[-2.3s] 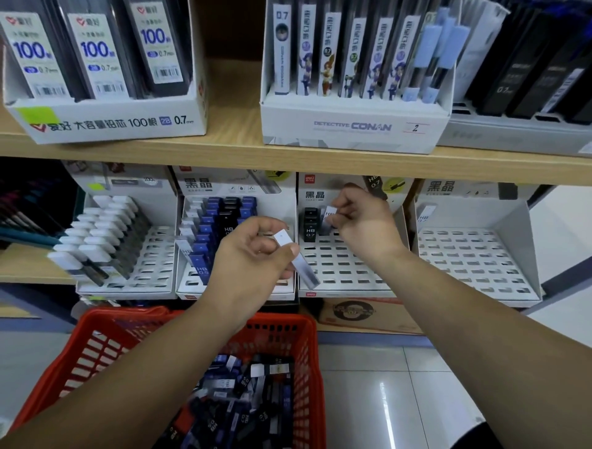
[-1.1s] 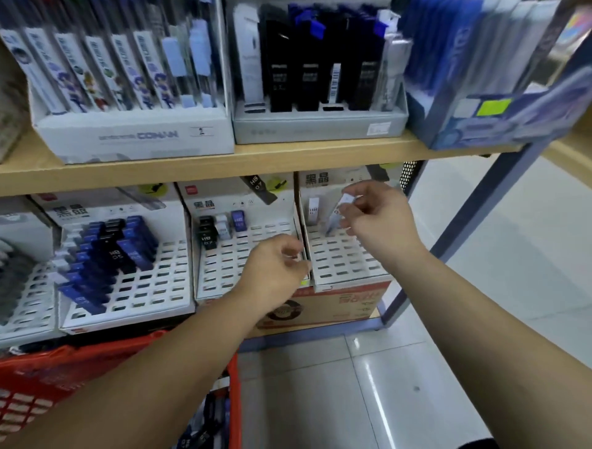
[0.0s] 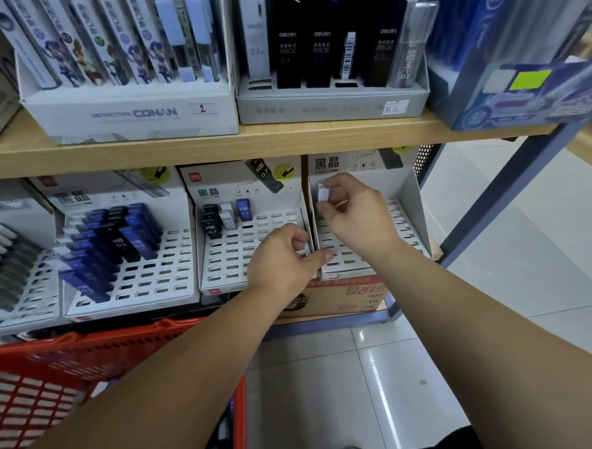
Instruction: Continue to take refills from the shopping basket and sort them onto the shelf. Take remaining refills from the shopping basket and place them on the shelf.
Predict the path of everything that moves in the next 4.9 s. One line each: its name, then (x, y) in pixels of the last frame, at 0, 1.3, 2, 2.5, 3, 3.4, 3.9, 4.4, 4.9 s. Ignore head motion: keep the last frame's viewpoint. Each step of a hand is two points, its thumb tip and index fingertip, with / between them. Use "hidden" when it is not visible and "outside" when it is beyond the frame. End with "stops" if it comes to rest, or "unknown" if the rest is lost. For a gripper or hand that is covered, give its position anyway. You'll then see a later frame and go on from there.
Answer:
white HB 0.5 refill case: hidden hidden hidden (169, 367) (183, 365) (184, 370) (157, 366) (135, 353) (101, 334)
blue 0.7 lead refill case: hidden hidden hidden hidden hidden hidden (150, 371) (8, 370) (32, 332)
black HB 0.5 refill case: hidden hidden hidden (169, 409) (180, 418) (185, 427) (166, 427) (90, 409) (121, 373)
blue HB 0.7 refill case: hidden hidden hidden hidden hidden hidden hidden (103, 440) (131, 405)
left hand: (332, 249)/(310, 237) outside outside outside (153, 425)/(108, 437) (171, 406)/(139, 416) (115, 413)/(114, 405) (0, 368)/outside (9, 326)/(29, 309)
right hand: (324, 203)/(324, 184) outside/(150, 402) (153, 422)/(163, 397) (155, 395)/(151, 384) (161, 395)/(160, 376) (161, 396)/(159, 399) (133, 397)/(144, 352) outside/(9, 404) (24, 377)/(41, 385)

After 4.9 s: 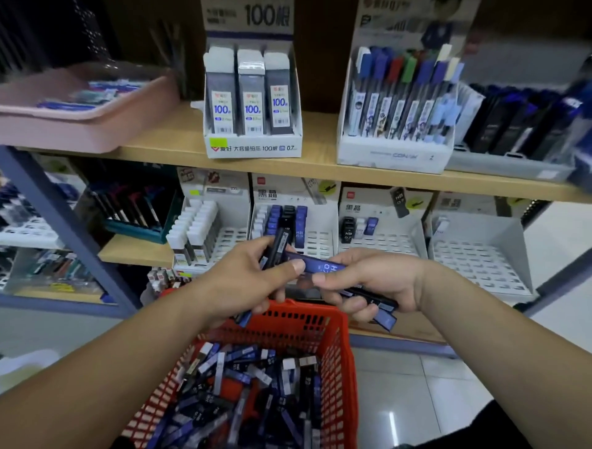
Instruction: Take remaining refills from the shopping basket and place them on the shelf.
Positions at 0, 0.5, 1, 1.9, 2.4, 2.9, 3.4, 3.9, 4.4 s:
white HB 0.5 refill case: (295, 287) (304, 252) (280, 264) (388, 251) (465, 257) (446, 251) (432, 246) (451, 247) (378, 248)
blue 0.7 lead refill case: (313, 265) (292, 241) (327, 246) (436, 258) (486, 236) (461, 232) (448, 228) stops
black HB 0.5 refill case: (372, 298) (365, 261) (378, 257) (486, 241) (532, 238) (493, 229) (472, 227) (487, 237) (416, 230)
blue HB 0.7 refill case: (379, 317) (366, 292) (376, 286) (495, 298) hidden hidden hidden (500, 277) (430, 276)
black HB 0.5 refill case: (278, 250) (254, 235) (243, 253) (368, 256) (448, 258) (428, 254) (410, 250) (425, 251) (342, 256)
blue 0.7 lead refill case: (246, 315) (246, 306) (228, 320) (349, 323) (388, 312) (419, 304) (405, 298) (413, 297) (312, 313)
left hand: (302, 258)/(301, 253) (279, 246)/(274, 245) (265, 261)/(263, 261) (390, 266)/(384, 267) (457, 267)/(458, 262) (449, 266)/(442, 262) (428, 264)/(424, 255) (445, 262)/(436, 254) (373, 264)/(348, 269)
right hand: (313, 288)/(317, 296) (320, 237)/(320, 238) (346, 226)/(343, 228) (452, 237)/(454, 232) (504, 234)/(512, 232) (477, 231)/(478, 227) (461, 221)/(454, 215) (457, 238)/(458, 226) (387, 236)/(392, 225)

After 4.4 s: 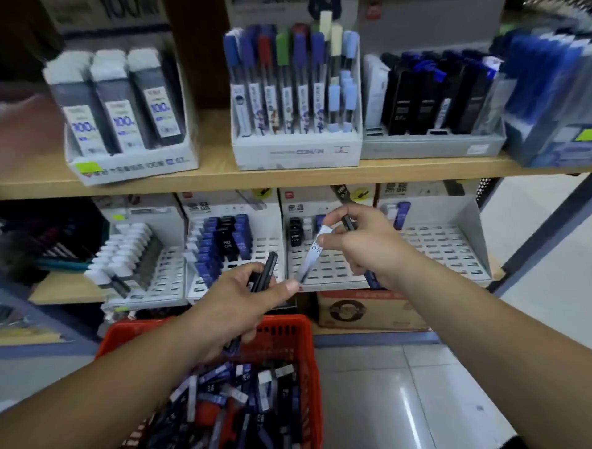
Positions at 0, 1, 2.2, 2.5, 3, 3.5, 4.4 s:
white HB 0.5 refill case: (313, 254) (181, 266) hidden hidden hidden hidden (182, 269)
black HB 0.5 refill case: (352, 228) (199, 247) (213, 269) (238, 261) (214, 259) (218, 286) (225, 250)
blue HB 0.7 refill case: (371, 278) hidden (187, 273) (179, 274) (181, 273) (182, 250) (135, 247)
black HB 0.5 refill case: (266, 272) (156, 298) (143, 295) (164, 280) (171, 278) (170, 255) (151, 285)
blue 0.7 lead refill case: (233, 344) (121, 367) (139, 364) (153, 351) (156, 353) (156, 323) (164, 294)
left hand: (298, 278)/(280, 283) (167, 318)/(159, 297) (183, 281)/(178, 299) (189, 291)/(187, 292) (200, 284)/(191, 305) (192, 257)/(191, 278) (136, 237)/(157, 248)
right hand: (321, 239)/(325, 226) (186, 255)/(180, 252) (182, 226)/(165, 229) (210, 212)/(208, 230) (209, 226)/(188, 233) (197, 279)/(190, 266) (227, 247)/(235, 236)

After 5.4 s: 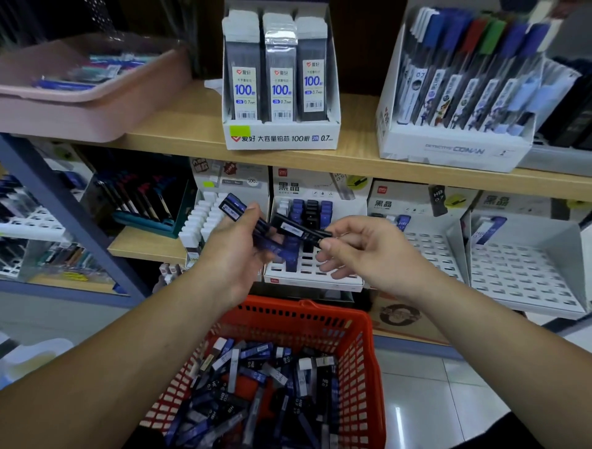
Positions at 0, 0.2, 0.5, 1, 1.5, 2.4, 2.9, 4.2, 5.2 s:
blue HB 0.7 refill case: (274, 248) (280, 249) (290, 250) (307, 252) (296, 247) (277, 237) hidden hidden (369, 241)
black HB 0.5 refill case: (298, 230) (310, 237) (309, 264) (326, 269) (327, 265) (335, 257) (354, 255) hidden (331, 226)
black HB 0.7 refill case: (302, 225) (313, 232) (310, 255) (305, 282) (311, 272) (296, 258) (326, 255) (310, 252) (386, 233)
black lead refill case with barcode: (239, 215) (246, 224) (272, 230) (295, 256) (294, 245) (280, 250) (313, 241) (291, 247) (360, 243)
blue 0.7 lead refill case: (262, 275) (262, 276) (263, 298) (259, 321) (273, 319) (258, 314) (287, 312) (261, 314) (333, 298)
left hand: (257, 206)/(263, 216) (264, 217)/(259, 234) (296, 232)/(290, 249) (319, 264)/(311, 279) (318, 250)/(320, 260) (291, 263)/(295, 261) (327, 254)/(326, 262) (303, 262)/(301, 266) (375, 255)/(363, 261)
right hand: (327, 244)/(324, 242) (338, 247)/(335, 247) (339, 258)/(330, 256) (340, 248)/(334, 240) (333, 231)/(337, 248) (345, 238)/(343, 228) (361, 237)/(361, 228) (314, 228)/(312, 227) (392, 234)/(398, 227)

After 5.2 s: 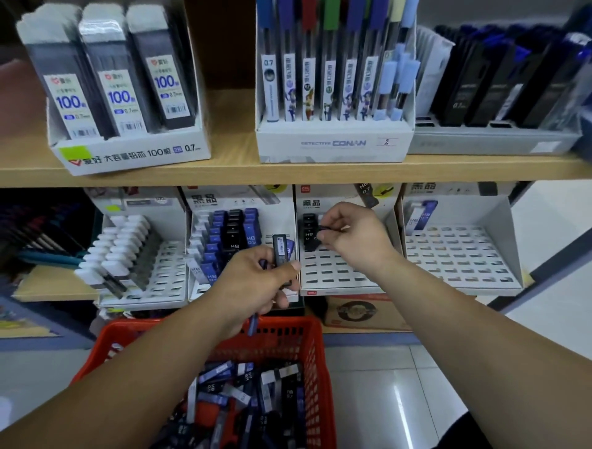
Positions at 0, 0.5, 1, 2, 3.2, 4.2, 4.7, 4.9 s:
blue HB 0.7 refill case: (290, 248) (285, 249) (349, 226) hidden hidden hidden (338, 225) (338, 225)
black lead refill case with barcode: (280, 252) (265, 248) (288, 250) (301, 250) (309, 240) (310, 245) stops
blue 0.7 lead refill case: (253, 319) (244, 312) (261, 310) (263, 278) (270, 257) (271, 255) (409, 231) (452, 226)
left hand: (297, 263)/(286, 271) (283, 260)/(283, 259) (297, 268)/(302, 258) (294, 243)/(293, 258) (267, 242)/(270, 251) (258, 246)/(271, 260) (364, 270)/(375, 273) (404, 261)/(408, 254)
right hand: (321, 235)/(323, 228) (309, 222)/(301, 219) (354, 220)/(357, 208) (293, 245)/(292, 228) (313, 242)/(312, 238) (278, 250)/(277, 237) (403, 214)/(408, 204) (447, 216)/(457, 209)

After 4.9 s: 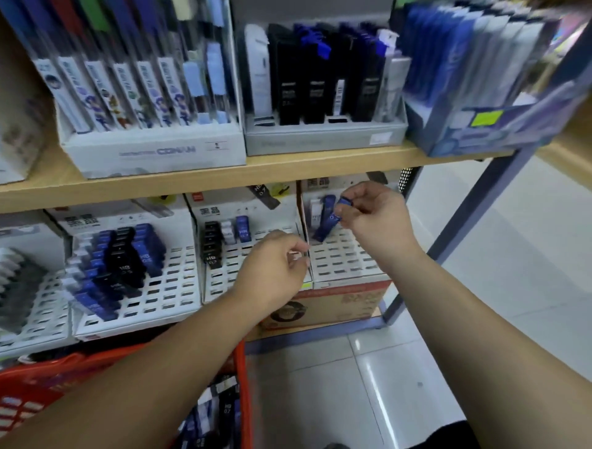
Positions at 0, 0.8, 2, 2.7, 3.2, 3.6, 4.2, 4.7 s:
blue 0.7 lead refill case: (331, 220) (331, 216) (309, 237) hidden hidden hidden hidden hidden
red plastic shopping basket: (120, 421) (120, 421) (120, 421) (120, 421) (120, 421) (120, 421) outside outside
handful of blue and black refill cases: hidden hidden hidden hidden (209, 405) (208, 410) outside outside
left hand: (305, 259)/(309, 251) (327, 268)/(306, 245) (209, 374)/(202, 351) outside outside outside outside outside
right hand: (338, 210)/(342, 203) (338, 218)/(330, 209) (208, 368)/(220, 373) (185, 444)/(223, 416) (183, 435)/(221, 392) (202, 424)/(208, 415) (186, 426)/(181, 438) (187, 447)/outside

